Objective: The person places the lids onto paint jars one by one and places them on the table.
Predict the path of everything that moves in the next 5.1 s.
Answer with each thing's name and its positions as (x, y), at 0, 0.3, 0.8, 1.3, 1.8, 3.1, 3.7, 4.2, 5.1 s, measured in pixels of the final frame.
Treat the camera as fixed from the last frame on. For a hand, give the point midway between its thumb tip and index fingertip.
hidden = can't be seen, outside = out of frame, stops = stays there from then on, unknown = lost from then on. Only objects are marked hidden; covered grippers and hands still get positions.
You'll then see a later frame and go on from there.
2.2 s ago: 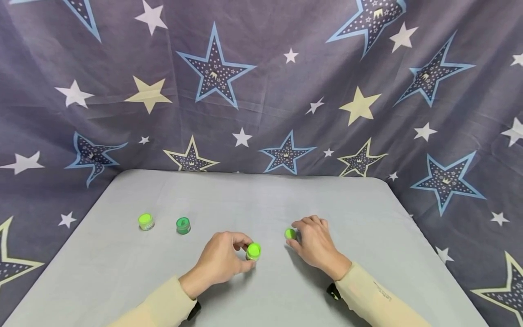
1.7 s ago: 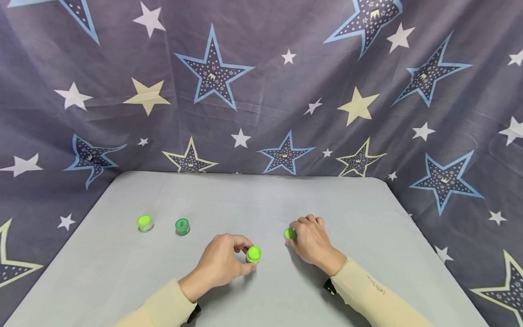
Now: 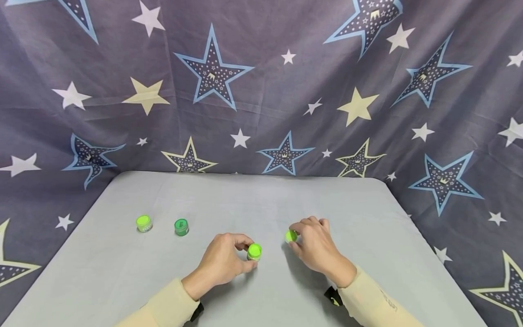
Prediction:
small jar of lime green paint: (254, 252) (256, 251) (258, 248) (261, 248) (265, 251) (266, 258) stops
lime green jar lid: (291, 236) (290, 238) (289, 241) (286, 243) (280, 246) (270, 252) stops
left hand: (251, 256) (253, 255) (255, 252) (258, 252) (261, 255) stops
right hand: (282, 237) (282, 239) (280, 241) (277, 244) (271, 246) (260, 255) stops

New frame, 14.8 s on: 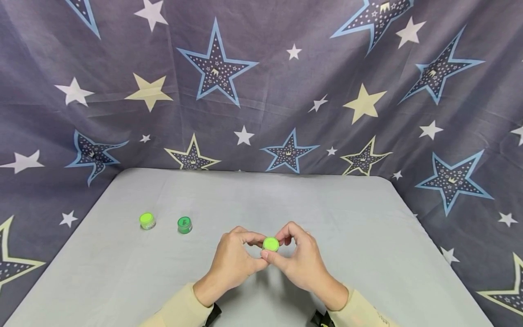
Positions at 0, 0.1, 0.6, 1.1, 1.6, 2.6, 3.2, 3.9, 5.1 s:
small jar of lime green paint: (270, 249) (270, 249) (269, 249) (269, 249) (270, 249) (269, 250) (269, 249) (263, 246) (228, 234)
lime green jar lid: (271, 243) (271, 243) (271, 245) (270, 244) (270, 244) (270, 245) (269, 244) (263, 241) (228, 230)
left hand: (263, 249) (263, 250) (264, 250) (264, 250) (263, 250) (263, 251) (264, 250) (260, 246) (224, 235)
right hand: (263, 247) (263, 247) (261, 243) (261, 246) (262, 247) (259, 247) (259, 246) (260, 241) (273, 240)

